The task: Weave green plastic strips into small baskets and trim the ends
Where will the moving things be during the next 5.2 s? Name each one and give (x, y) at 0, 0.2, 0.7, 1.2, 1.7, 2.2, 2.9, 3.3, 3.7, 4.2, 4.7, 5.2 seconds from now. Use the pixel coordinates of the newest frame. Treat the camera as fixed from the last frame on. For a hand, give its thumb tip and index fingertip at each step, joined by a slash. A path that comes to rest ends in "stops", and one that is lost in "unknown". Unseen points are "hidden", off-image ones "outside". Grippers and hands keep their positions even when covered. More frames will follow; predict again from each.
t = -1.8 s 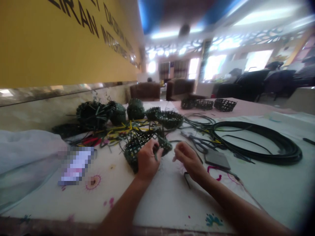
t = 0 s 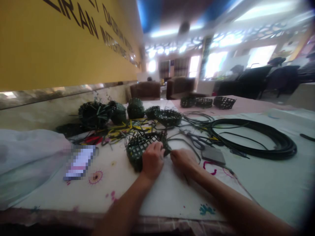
half-woven green basket: (146, 149) (148, 149) (145, 147) (147, 146) (143, 146) (145, 146) (153, 153) stops
left hand: (161, 150)/(162, 149) (161, 150)/(162, 150) (162, 149)/(161, 145) (161, 150)/(162, 148) (161, 151)/(161, 149) (158, 152)/(160, 139) (157, 148)/(161, 146) (161, 150)/(167, 148) (163, 152)/(169, 152) (163, 153)/(169, 153) (167, 153)/(168, 155) (165, 154)/(167, 155)
right hand: (171, 158)/(172, 162) (169, 159)/(169, 163) (169, 152)/(172, 157) (167, 156)/(168, 161) (167, 152)/(168, 158) (168, 153)/(169, 159) (170, 146)/(171, 151) (170, 148)/(173, 154) (171, 151)/(175, 154) (170, 152)/(172, 155) (170, 151)/(175, 158) (169, 152)/(175, 160)

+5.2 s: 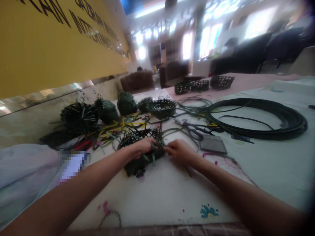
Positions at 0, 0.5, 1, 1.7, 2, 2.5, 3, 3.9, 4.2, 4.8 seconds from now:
half-woven green basket: (143, 156) (143, 154) (139, 149) (123, 148) (123, 148) (123, 148) (132, 143) (152, 149) (151, 148) (155, 147)
left hand: (159, 152)/(162, 152) (155, 149)/(158, 147) (157, 145)/(157, 147) (170, 150)/(169, 139) (160, 146)/(160, 147) (96, 135)/(97, 131) (136, 153)/(135, 154) (135, 146)/(134, 150) (123, 142)/(124, 139) (150, 141)/(153, 142)
right hand: (164, 149)/(171, 156) (166, 152)/(169, 157) (166, 157)/(167, 162) (169, 136)/(167, 140) (167, 139)/(160, 141) (161, 143)/(160, 146) (162, 143)/(165, 149) (169, 139)/(166, 142) (169, 140)/(166, 142) (169, 137)/(169, 140)

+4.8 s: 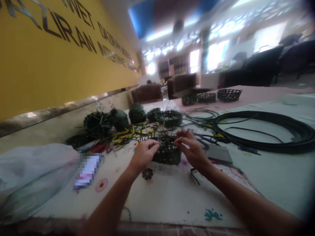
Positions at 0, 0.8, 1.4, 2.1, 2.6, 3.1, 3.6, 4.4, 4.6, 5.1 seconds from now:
half-woven green basket: (163, 150) (166, 150) (170, 152) (168, 157) (167, 144) (172, 150) (169, 151) (160, 153) (163, 153) (167, 153)
left hand: (159, 145)/(162, 147) (161, 145)/(163, 144) (169, 149)/(169, 158) (177, 163)/(171, 161) (175, 145)/(170, 144) (183, 150)/(179, 144) (168, 134)/(167, 129) (155, 143)/(156, 142) (157, 143)/(158, 144) (159, 144)/(157, 147)
right hand: (176, 143)/(175, 146) (178, 140)/(180, 147) (182, 139)/(184, 147) (181, 141)/(184, 150) (183, 137)/(181, 126) (182, 139)/(177, 130) (166, 127)/(161, 118) (158, 132)/(159, 125) (160, 132)/(161, 124) (163, 132)/(164, 123)

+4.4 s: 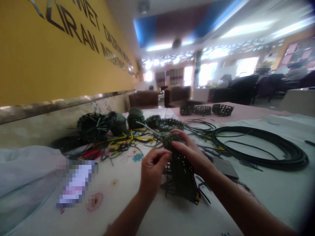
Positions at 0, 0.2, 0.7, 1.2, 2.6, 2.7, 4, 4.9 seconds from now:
half-woven green basket: (177, 167) (181, 167) (184, 167) (184, 169) (184, 170) (185, 170) (187, 169) (187, 170)
left hand: (169, 154)/(170, 153) (172, 155)/(171, 156) (173, 155)/(170, 159) (172, 156)/(167, 162) (175, 157)/(175, 159) (175, 157)/(175, 159) (181, 155)/(180, 164) (178, 156)/(177, 165)
right hand: (172, 142)/(171, 134) (175, 142)/(173, 133) (179, 142)/(177, 133) stops

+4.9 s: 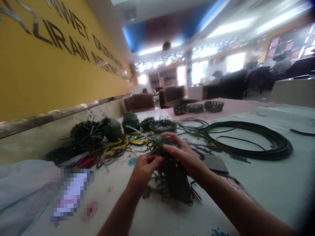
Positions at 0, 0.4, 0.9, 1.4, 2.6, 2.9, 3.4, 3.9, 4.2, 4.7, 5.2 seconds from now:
half-woven green basket: (172, 170) (170, 172) (172, 170) (144, 166) (156, 172) (147, 172) (144, 165) (145, 161) (142, 161) stops
left hand: (164, 158)/(164, 166) (165, 156)/(168, 158) (168, 152)/(170, 158) (150, 133)/(153, 146) (153, 185)/(155, 175) (132, 185)/(136, 179) (129, 177)/(135, 172) (139, 159)/(143, 156) (156, 164)/(157, 164) (155, 162)/(150, 163) (155, 163)/(151, 164)
right hand: (163, 146)/(162, 138) (163, 147)/(160, 138) (168, 139)/(163, 135) (159, 150)/(155, 146) (164, 152)/(162, 156) (163, 154)/(162, 161) (164, 164)/(159, 163) (160, 164)/(159, 166) (161, 164)/(160, 166) (161, 165)/(160, 166) (158, 161)/(153, 157)

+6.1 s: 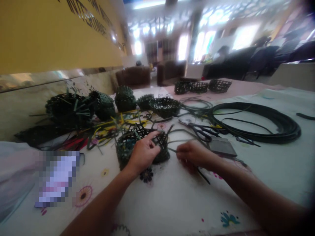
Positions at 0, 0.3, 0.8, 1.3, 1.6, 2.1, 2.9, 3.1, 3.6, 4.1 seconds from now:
half-woven green basket: (141, 147) (142, 147) (139, 147) (139, 146) (140, 144) (161, 130) (156, 145) (149, 136) (121, 131) (108, 133)
black-handled scissors: (198, 130) (198, 130) (198, 130) (198, 130) (198, 130) (198, 130) (198, 130) (198, 130) (196, 127) (198, 119)
left hand: (158, 148)/(160, 133) (161, 149)/(165, 144) (168, 148)/(166, 154) (171, 149)/(165, 152) (167, 142)/(159, 146) (175, 129)/(169, 126) (175, 161)/(174, 154) (164, 150)/(161, 146) (138, 137)/(135, 134) (125, 136)/(126, 131)
right hand: (179, 157)/(182, 160) (178, 158)/(179, 161) (178, 155)/(180, 160) (176, 155)/(178, 160) (171, 149)/(171, 155) (180, 139)/(173, 126) (205, 145)/(176, 123) (197, 131)/(179, 120) (202, 128)/(198, 124) (195, 125)/(194, 117)

